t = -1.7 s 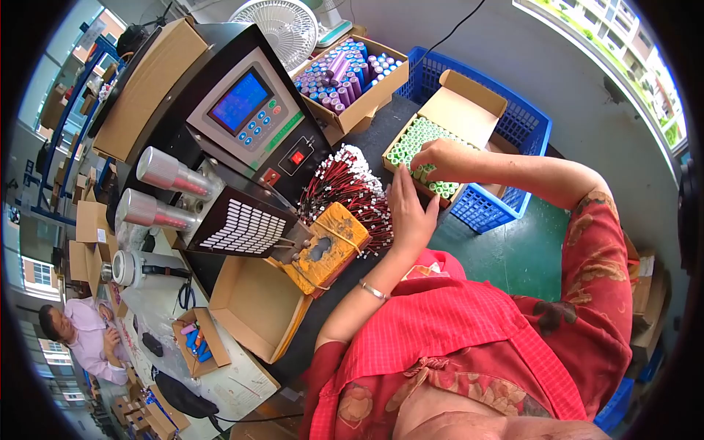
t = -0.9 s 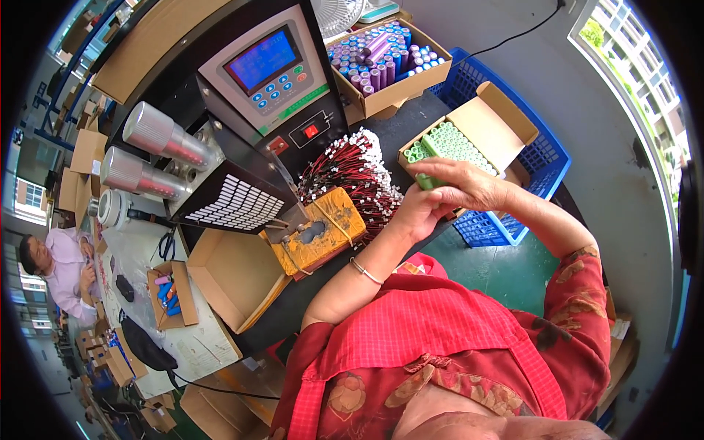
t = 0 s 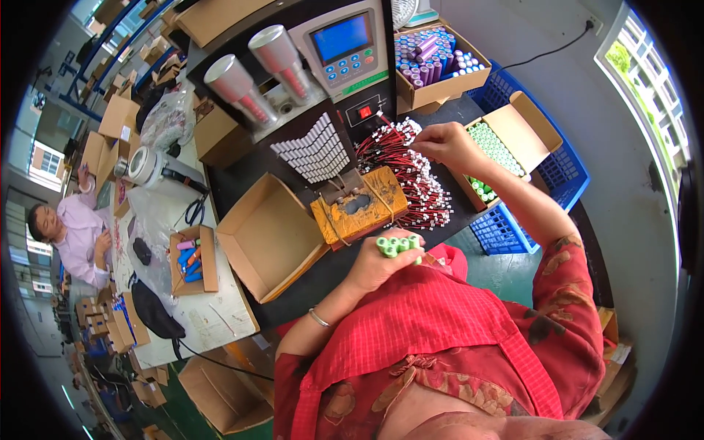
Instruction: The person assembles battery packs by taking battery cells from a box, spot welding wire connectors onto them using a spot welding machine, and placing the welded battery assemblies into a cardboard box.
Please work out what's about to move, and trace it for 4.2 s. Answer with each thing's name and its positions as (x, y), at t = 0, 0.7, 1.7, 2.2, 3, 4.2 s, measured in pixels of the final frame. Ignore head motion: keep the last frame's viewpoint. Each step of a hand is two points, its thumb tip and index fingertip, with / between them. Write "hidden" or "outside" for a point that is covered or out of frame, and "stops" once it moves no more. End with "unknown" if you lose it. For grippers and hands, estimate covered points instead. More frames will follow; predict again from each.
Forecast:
bunch of green battery cells: (397, 244) (346, 212) (348, 211) (327, 232) (341, 213) (278, 241)
green battery cell: hidden hidden hidden (345, 219) (356, 201) (246, 226)
red and black wire connector: (405, 143) (371, 188) (382, 184) (369, 232) (365, 205) (258, 230)
left hand: (417, 253)/(418, 243) (361, 206)/(351, 196) (361, 204)/(352, 194) (350, 234)/(342, 213) (358, 206)/(349, 200) (279, 227)/(282, 218)
right hand: (415, 147)/(419, 149) (374, 189)/(369, 189) (375, 190)/(372, 187) (388, 228)/(383, 225) (376, 208)/(377, 212) (422, 165)/(426, 162)

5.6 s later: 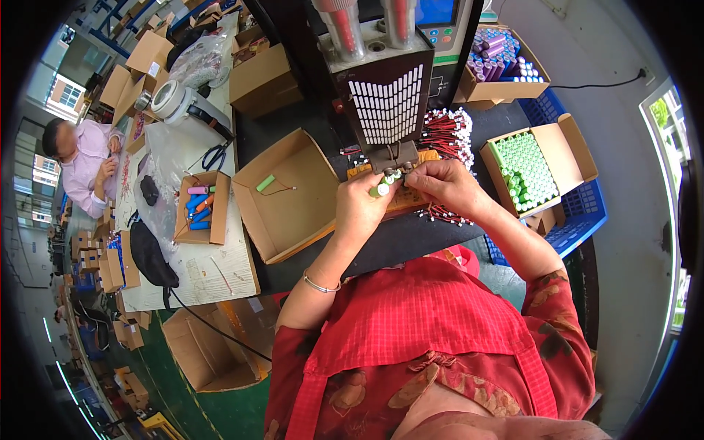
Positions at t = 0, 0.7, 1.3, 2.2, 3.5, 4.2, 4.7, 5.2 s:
bunch of green battery cells: (384, 185) (359, 197) (381, 188) (280, 205) (384, 187) (373, 196) (381, 189) (377, 186)
green battery cell: hidden (386, 184) (395, 175) (285, 180) stops
red and black wire connector: (409, 173) (415, 205) (406, 175) (276, 172) stops
red and black wire connector: hidden hidden hidden (466, 157) (408, 178) (410, 200) (406, 180) (398, 177)
left hand: (395, 183)/(390, 175) (384, 199)/(385, 190) (391, 186)/(388, 175) (287, 204)/(283, 187) (398, 188)/(391, 177) (395, 201)/(391, 189) (395, 188)/(387, 177) (389, 184)/(383, 177)
right hand: (410, 178)/(413, 190) (423, 208)/(419, 202) (406, 177)/(406, 192) (464, 168)/(470, 167) (413, 180)/(415, 189) (428, 206)/(426, 203) (415, 186)/(413, 185) (408, 181)/(407, 180)

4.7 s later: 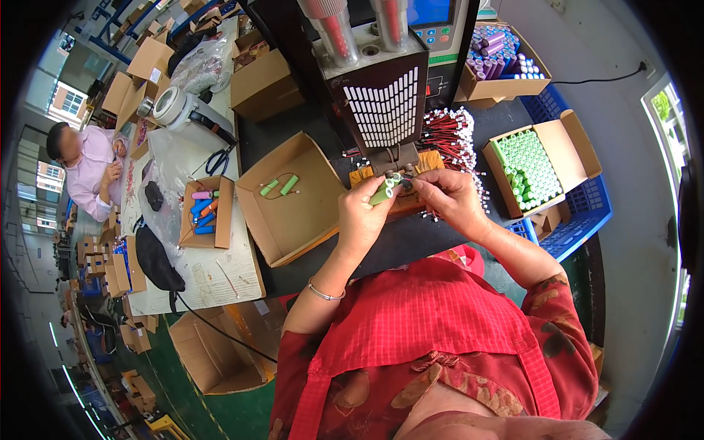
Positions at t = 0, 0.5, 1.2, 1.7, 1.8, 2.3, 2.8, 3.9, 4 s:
bunch of green battery cells: (384, 190) (379, 188) (302, 207) (390, 203) (392, 203) (387, 187) (385, 187) stops
green battery cell: (396, 178) (393, 176) (278, 184) stops
green battery cell: hidden hidden hidden (398, 198) (400, 199) (395, 178) stops
green battery cell: hidden hidden hidden (385, 206) (387, 207) (383, 193) (380, 193) stops
red and black wire connector: (408, 181) (401, 178) (275, 166) stops
red and black wire connector: hidden hidden (507, 164) (429, 219) (422, 214) (408, 174) (408, 176) (404, 171) (405, 171)
left hand: (397, 190)/(389, 179) (391, 185)/(385, 179) (321, 207)/(317, 193) (413, 205)/(410, 191) (414, 205)/(410, 190) (401, 186)/(394, 177) (398, 185)/(392, 173) stops
right hand: (417, 187)/(416, 186) (410, 182)/(409, 181) (504, 173)/(505, 172) (439, 229)/(434, 224) (429, 215)/(424, 217) (410, 182)/(410, 185) (412, 185)/(409, 180) (403, 175)/(409, 187) (404, 175)/(408, 187)

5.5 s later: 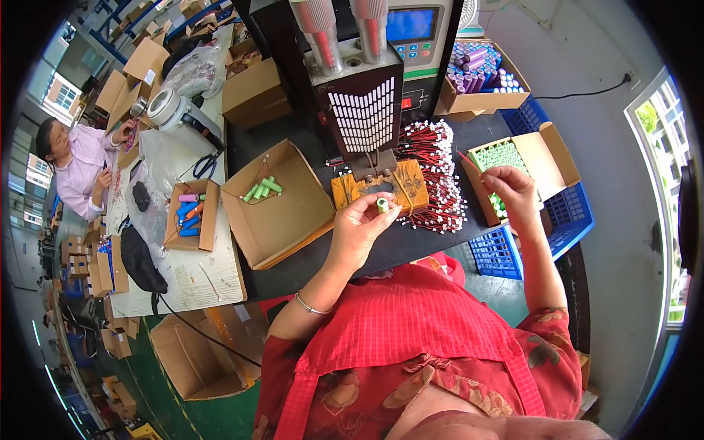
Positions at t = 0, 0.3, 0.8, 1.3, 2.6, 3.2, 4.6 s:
green battery cell: (383, 205) (378, 202) (375, 197) (380, 187) hidden (364, 221) (372, 187)
red and black wire connector: (471, 164) (437, 228) (395, 196) (394, 182) hidden (391, 238) (383, 191)
left hand: (393, 214)/(393, 198) (392, 209)/(389, 191) (384, 202)/(378, 189) (381, 197)/(379, 184) (344, 190)/(336, 189) (366, 245)/(360, 220) (373, 194)/(370, 182)
right hand: (487, 179)/(485, 177) (456, 236)/(454, 235) (402, 204)/(402, 206) (392, 190)/(391, 196) (310, 246)/(300, 245) (395, 246)/(393, 253) (389, 192)/(387, 206)

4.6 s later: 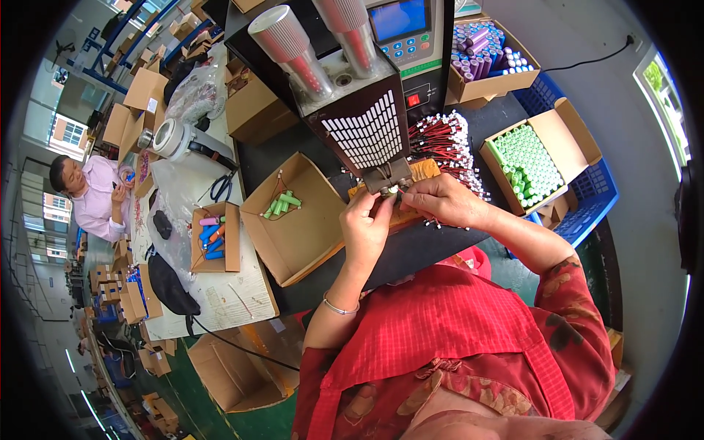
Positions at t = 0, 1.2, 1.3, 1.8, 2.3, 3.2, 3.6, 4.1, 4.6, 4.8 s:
green battery cell: (391, 190) (275, 225) stops
bunch of green battery cells: hidden (495, 158) (497, 181) (460, 223) (463, 229) (475, 248) (467, 264) (387, 221) (386, 223) (388, 211)
red and black wire connector: (401, 192) (290, 231) stops
red and black wire connector: hidden hidden hidden hidden hidden (476, 167) (490, 142) (454, 230) (421, 220) (410, 195)
left hand: (391, 199)/(387, 188) (467, 241)/(473, 228) (482, 230)/(483, 206) (469, 224)/(473, 224) (472, 229)/(475, 229) (486, 248)/(488, 240) (478, 272)/(482, 268) (412, 220)/(403, 205) (412, 220)/(403, 206) (404, 207)/(395, 193)
right hand: (407, 197)/(407, 210) (494, 169)/(498, 160) (495, 191)/(498, 181) (512, 179)/(509, 167) (509, 180)/(502, 171) (478, 175)/(477, 167) (499, 150)/(496, 149) (473, 239)/(468, 239) (427, 217)/(427, 220) (419, 196)/(420, 201)

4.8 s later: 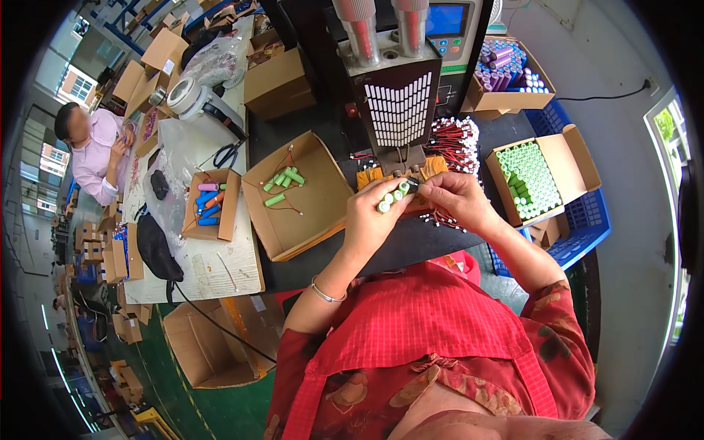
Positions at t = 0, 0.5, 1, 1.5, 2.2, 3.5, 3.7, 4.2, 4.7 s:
bunch of green battery cells: (393, 198) (392, 188) (370, 201) (386, 191) (379, 188) (394, 209) (395, 209) (393, 188) (391, 187)
green battery cell: hidden hidden (397, 194) (402, 181) (398, 179) (297, 184) stops
red and black wire connector: (418, 185) (414, 173) (428, 221) (414, 182) (409, 177) (314, 163) stops
red and black wire connector: hidden hidden hidden hidden hidden (440, 233) (428, 215) (415, 173) (413, 174)
left hand: (409, 196)/(402, 182) (404, 189)/(398, 181) (393, 205)/(392, 189) (399, 190)/(396, 182) (395, 186)/(391, 180) (418, 213)/(415, 195) (419, 212)/(415, 194) (406, 188)/(399, 179) (403, 186)/(399, 176)
right hand: (426, 188)/(425, 194) (417, 180)/(418, 191) (434, 227)/(430, 219) (418, 186)/(418, 191) (423, 177)/(422, 186) (453, 248)/(451, 245) (436, 220)/(432, 224) (418, 181)/(419, 191) (418, 182)/(417, 187)

